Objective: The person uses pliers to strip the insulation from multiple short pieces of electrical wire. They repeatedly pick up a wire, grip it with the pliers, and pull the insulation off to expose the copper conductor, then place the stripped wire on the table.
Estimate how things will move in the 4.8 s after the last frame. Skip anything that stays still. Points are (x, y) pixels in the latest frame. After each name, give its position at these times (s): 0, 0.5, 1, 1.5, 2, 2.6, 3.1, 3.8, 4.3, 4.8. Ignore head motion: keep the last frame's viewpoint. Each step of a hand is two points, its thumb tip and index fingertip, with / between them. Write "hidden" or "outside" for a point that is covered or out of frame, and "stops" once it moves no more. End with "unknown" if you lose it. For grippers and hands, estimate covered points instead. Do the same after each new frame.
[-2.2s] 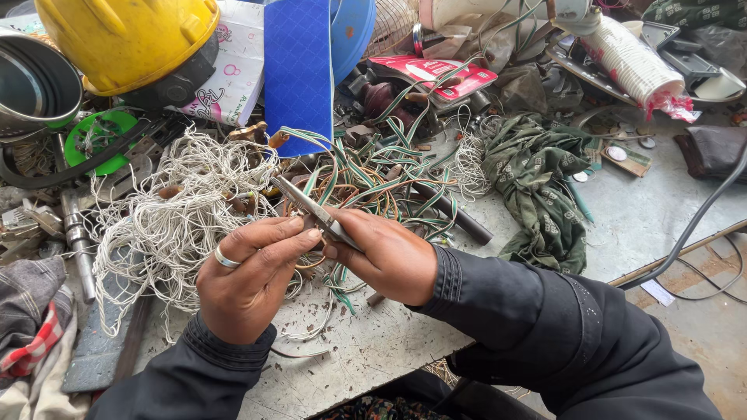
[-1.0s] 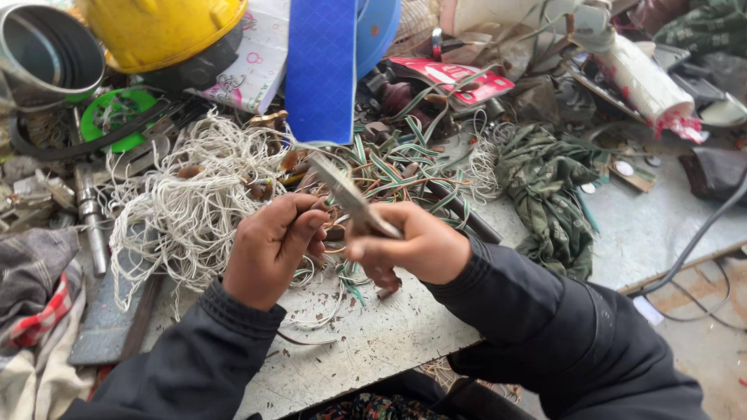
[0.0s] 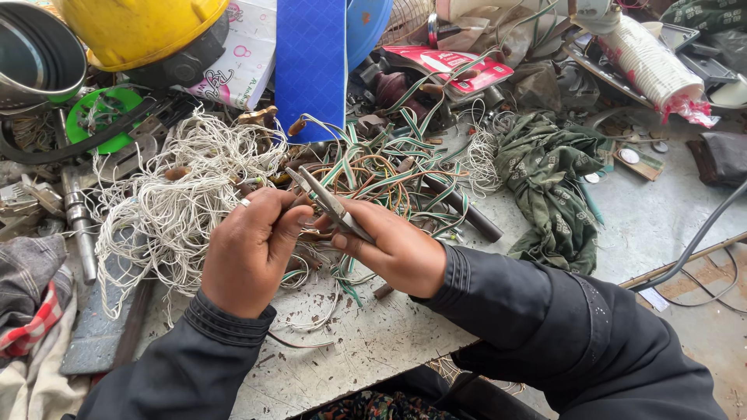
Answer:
metal needle-nose pliers: (335, 210) (339, 208) (341, 208) (337, 218) (357, 209) (356, 197) (352, 203) (426, 111) (398, 149) (349, 204)
short wire piece with brown cylindrical end: (302, 204) (313, 210) (314, 212) (319, 220) (320, 213) (322, 205) (320, 213) (221, 144) hidden hidden
striped wire piece with brown cylindrical end: (296, 126) (296, 126) (296, 126) (296, 126) (296, 126) (296, 126) (296, 126) (296, 126) (297, 134) (302, 141)
left hand: (305, 210)/(294, 208) (319, 219)/(303, 216) (323, 223)/(307, 206) (321, 237)/(311, 220) (313, 218)/(341, 244) (324, 210)/(324, 214) (322, 221)/(314, 204) (213, 154)/(183, 125) (298, 143)/(293, 127) (297, 154)/(296, 129)
right hand: (335, 242)/(319, 215) (338, 239)/(333, 205) (331, 241)/(329, 218) (342, 240)/(338, 266) (371, 226)/(354, 192) (347, 223)/(339, 200) (335, 240)/(333, 225) (431, 128)/(387, 129) (397, 156)/(349, 155) (348, 222)/(316, 205)

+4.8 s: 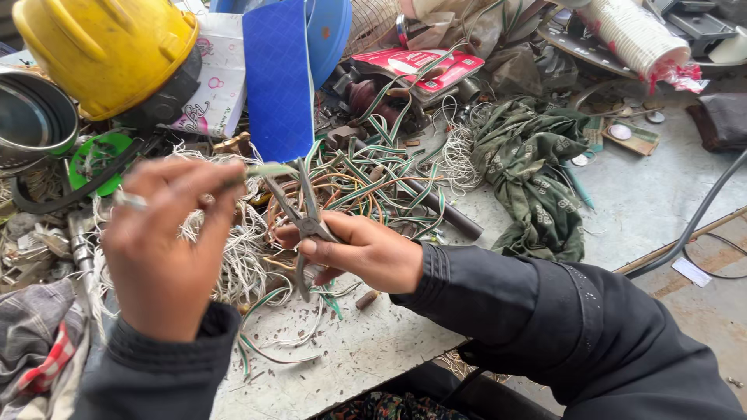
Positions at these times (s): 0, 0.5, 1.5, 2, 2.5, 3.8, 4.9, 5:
metal needle-nose pliers: (310, 226) (310, 233) (308, 236) (313, 228) (318, 235) (292, 233) (318, 219) (330, 179)
striped wire piece with brown cylindrical end: (231, 181) (288, 243) (285, 243) (285, 243) (286, 244) (275, 232) (278, 244) (253, 242)
left hand: (237, 191)/(227, 169) (286, 262)/(271, 246) (292, 266)/(282, 254) (297, 261)/(273, 236) (291, 255)/(289, 248) (271, 243)/(285, 244) (280, 250)/(281, 248) (256, 245)/(267, 233)
right hand: (307, 246)/(281, 231) (308, 258)/(299, 235) (309, 265)/(298, 229) (311, 259)/(310, 227) (305, 268)/(303, 251) (305, 258)/(294, 217) (313, 262)/(314, 283) (325, 219)/(314, 233)

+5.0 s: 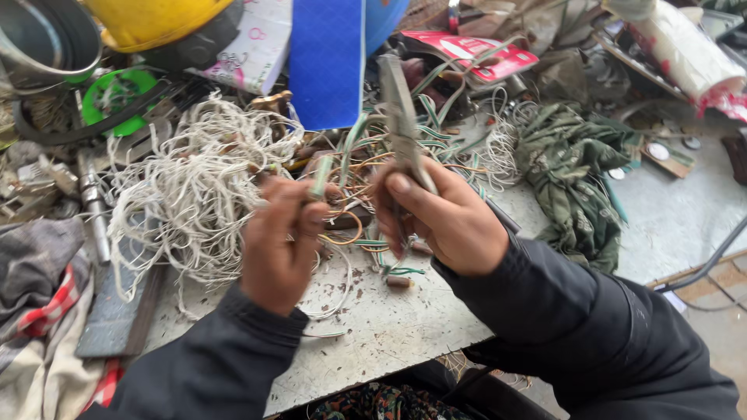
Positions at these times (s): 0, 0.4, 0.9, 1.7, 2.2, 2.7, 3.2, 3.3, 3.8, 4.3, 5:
metal needle-nose pliers: (405, 146) (346, 224) (347, 219) (345, 214) (351, 218) (351, 221) (361, 229) (362, 217) (347, 214) (358, 221) (402, 151)
striped wire piece with brown cylindrical end: (313, 201) (266, 182) (305, 209) (320, 212) (324, 222) (322, 222) (351, 225) (349, 212) (321, 219) (337, 220) (328, 224)
left hand: (319, 204)/(326, 194) (288, 189)/(264, 156) (315, 220)/(291, 201) (322, 224)/(302, 220) (338, 232)/(320, 212) (328, 233)/(333, 234) (317, 234)/(351, 265) (335, 233)/(355, 239) (336, 227)/(316, 211) (341, 232)/(336, 230) (327, 238)/(345, 215)
right hand: (396, 186)/(376, 200) (352, 252)/(323, 229) (348, 249)/(325, 212) (346, 254)/(334, 198) (346, 256)/(351, 220) (355, 251)/(338, 250) (375, 240)/(367, 204) (368, 237)/(363, 206) (362, 249)/(344, 199) (352, 250)/(352, 227) (395, 178)/(371, 160)

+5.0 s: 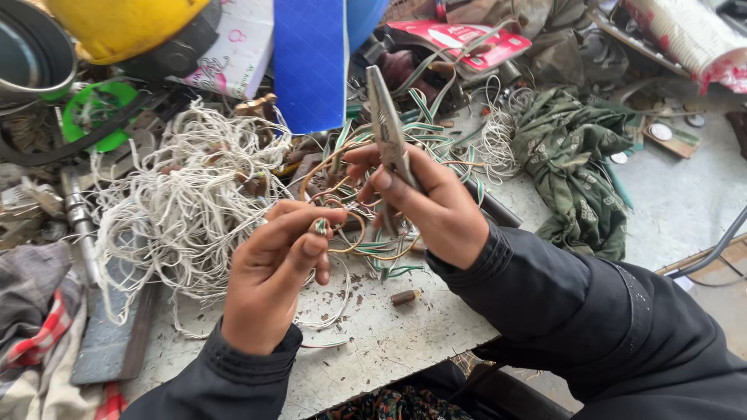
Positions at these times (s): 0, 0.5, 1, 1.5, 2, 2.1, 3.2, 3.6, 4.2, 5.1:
metal needle-nose pliers: (392, 149) (387, 210) (383, 205) (380, 206) (376, 208) (373, 209) (476, 82) (378, 175) (350, 383) (410, 122)
striped wire piece with brown cylindrical end: (320, 228) (342, 250) (345, 258) (345, 260) (345, 255) (346, 255) (229, 165) hidden hidden hidden
tangle of green-striped and orange wires: (379, 175) (379, 175) (379, 175) (379, 175) (379, 175) (379, 175) (379, 175) (379, 175) (379, 175) (364, 178)
left hand: (318, 242)/(337, 217) (343, 270)/(339, 231) (346, 275)/(346, 239) (346, 277)/(345, 241) (346, 275)/(347, 236) (345, 271)/(346, 237) (236, 183)/(225, 154) (274, 192)/(271, 170) (370, 255)/(359, 187) (270, 207)/(268, 164)
right hand: (386, 178)/(362, 160) (369, 249)/(357, 228) (373, 246)/(361, 242) (370, 247)/(359, 244) (367, 240)/(355, 240) (369, 236)/(351, 238) (464, 95)/(430, 89) (374, 207)/(356, 213) (369, 401)/(341, 387) (418, 149)/(412, 138)

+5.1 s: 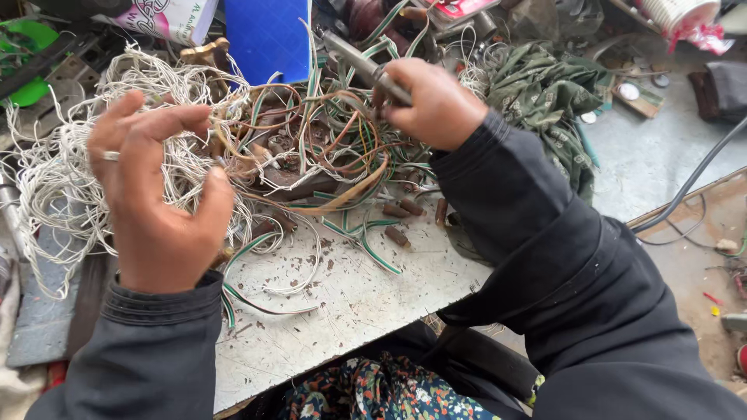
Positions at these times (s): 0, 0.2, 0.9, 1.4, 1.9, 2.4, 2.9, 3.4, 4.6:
metal needle-nose pliers: (379, 76) (371, 79) (313, 230) (314, 222) (316, 197) (322, 199) (314, 196) (313, 195) (313, 182)
wire piece with gray-brown cylindrical end: hidden hidden (185, 130) (186, 155) (218, 152) (251, 163) (261, 171) (285, 186) (288, 197)
left hand: (214, 174)/(207, 120) (282, 192)/(276, 145) (212, 130)/(193, 106) (210, 157)/(191, 142) (229, 166)/(221, 156) (256, 182)/(256, 179) (263, 188)/(254, 167) (285, 206)/(271, 182) (303, 215)/(268, 187)
right hand: (388, 109)/(381, 95) (361, 129)/(366, 109) (328, 255)/(311, 241) (323, 248)/(280, 231) (327, 221)/(296, 204) (323, 222)/(297, 206) (317, 223)/(289, 180) (318, 221)/(293, 183) (314, 215)/(314, 179)

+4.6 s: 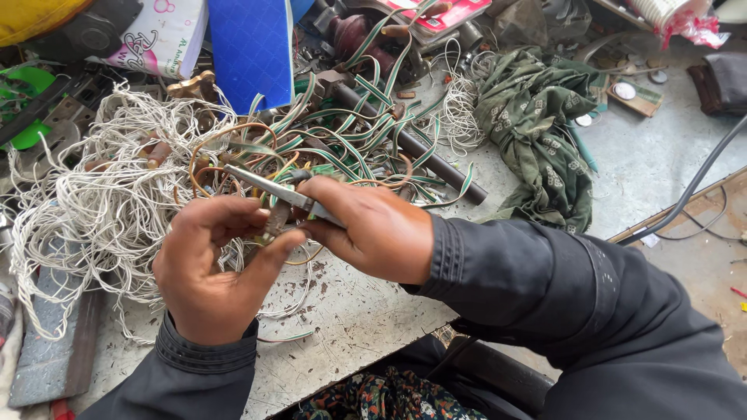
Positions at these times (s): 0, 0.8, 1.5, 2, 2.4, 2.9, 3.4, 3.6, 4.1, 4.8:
metal needle-nose pliers: (302, 202) (306, 217) (296, 201) (282, 206) (276, 204) (289, 206) (278, 205) (300, 177) (296, 236) (300, 224)
wire piece with gray-brown cylindrical end: (277, 219) (276, 220) (257, 206) (241, 212) (230, 216) hidden hidden hidden (213, 182) (269, 217)
left hand: (293, 236)/(257, 211) (279, 233)/(291, 221) (267, 214)/(265, 202) (231, 212)/(237, 209) (237, 223)/(237, 223) (276, 210)/(277, 207) (264, 194)/(270, 191) (255, 184)/(264, 180) (201, 190)/(218, 188) (281, 234)/(252, 211)
right hand: (305, 234)/(304, 199) (302, 267)/(308, 251) (321, 241)/(303, 216) (311, 270)/(306, 223) (329, 265)/(303, 219) (306, 254)/(316, 224) (285, 256)/(280, 235) (312, 211)/(298, 215) (332, 272)/(285, 227) (328, 264)/(285, 228)

